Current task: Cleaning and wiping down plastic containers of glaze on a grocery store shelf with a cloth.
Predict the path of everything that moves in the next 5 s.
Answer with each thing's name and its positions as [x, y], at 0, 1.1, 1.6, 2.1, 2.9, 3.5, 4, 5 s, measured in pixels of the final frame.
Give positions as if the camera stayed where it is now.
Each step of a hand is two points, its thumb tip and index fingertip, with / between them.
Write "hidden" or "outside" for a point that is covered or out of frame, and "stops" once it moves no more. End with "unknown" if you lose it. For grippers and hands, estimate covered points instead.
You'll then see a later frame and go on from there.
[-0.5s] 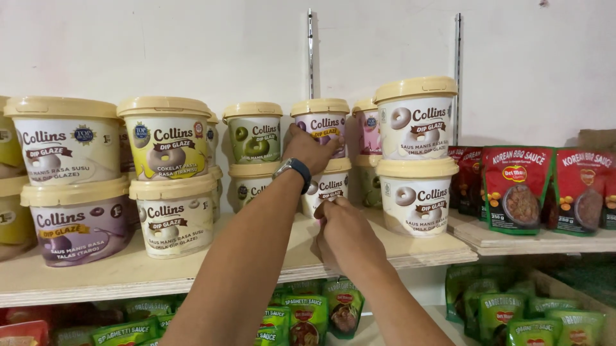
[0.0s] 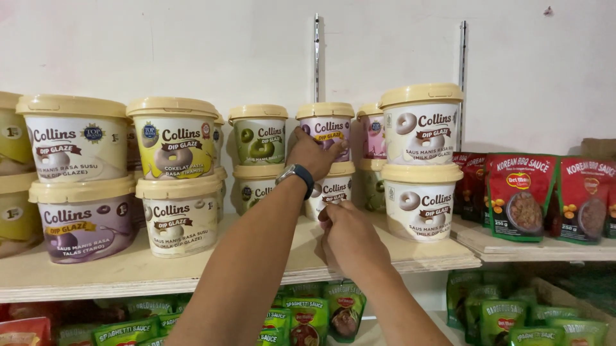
green Collins dip glaze tub: [259, 135] [265, 134] [274, 143] [282, 210] [283, 211] [279, 202] [278, 208] [270, 219]
pink cloth: hidden [331, 224] [323, 213] [313, 200] [313, 215] [305, 211] [298, 210] [270, 184]
left hand: [342, 144]/[304, 131] [287, 136]/[232, 102] [300, 144]/[229, 106] [294, 220]/[239, 163] [290, 254]/[255, 196] [293, 241]/[247, 215] [285, 246]/[250, 208] [295, 256]/[274, 219]
right hand: [326, 226]/[323, 228] [335, 223]/[324, 223] [340, 217]/[329, 209] [305, 199]/[305, 181] [283, 231]/[317, 189] [281, 220]/[304, 201] [280, 249]/[285, 212] [272, 185]/[267, 187]

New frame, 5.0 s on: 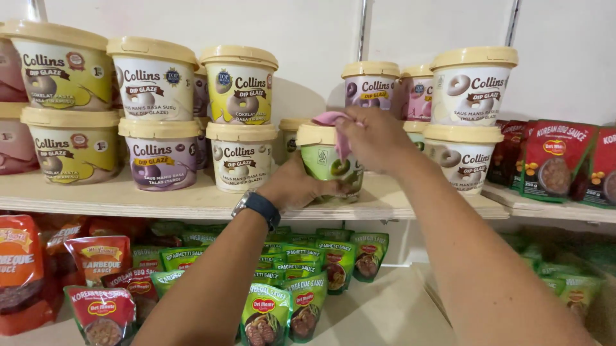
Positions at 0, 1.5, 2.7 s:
pink cloth: [337, 129] [361, 116] [392, 125]
left hand: [358, 192]/[330, 164] [362, 159]/[328, 103] [365, 153]/[317, 120]
right hand: [341, 129]/[332, 132] [365, 120]/[361, 142] [387, 146]/[392, 115]

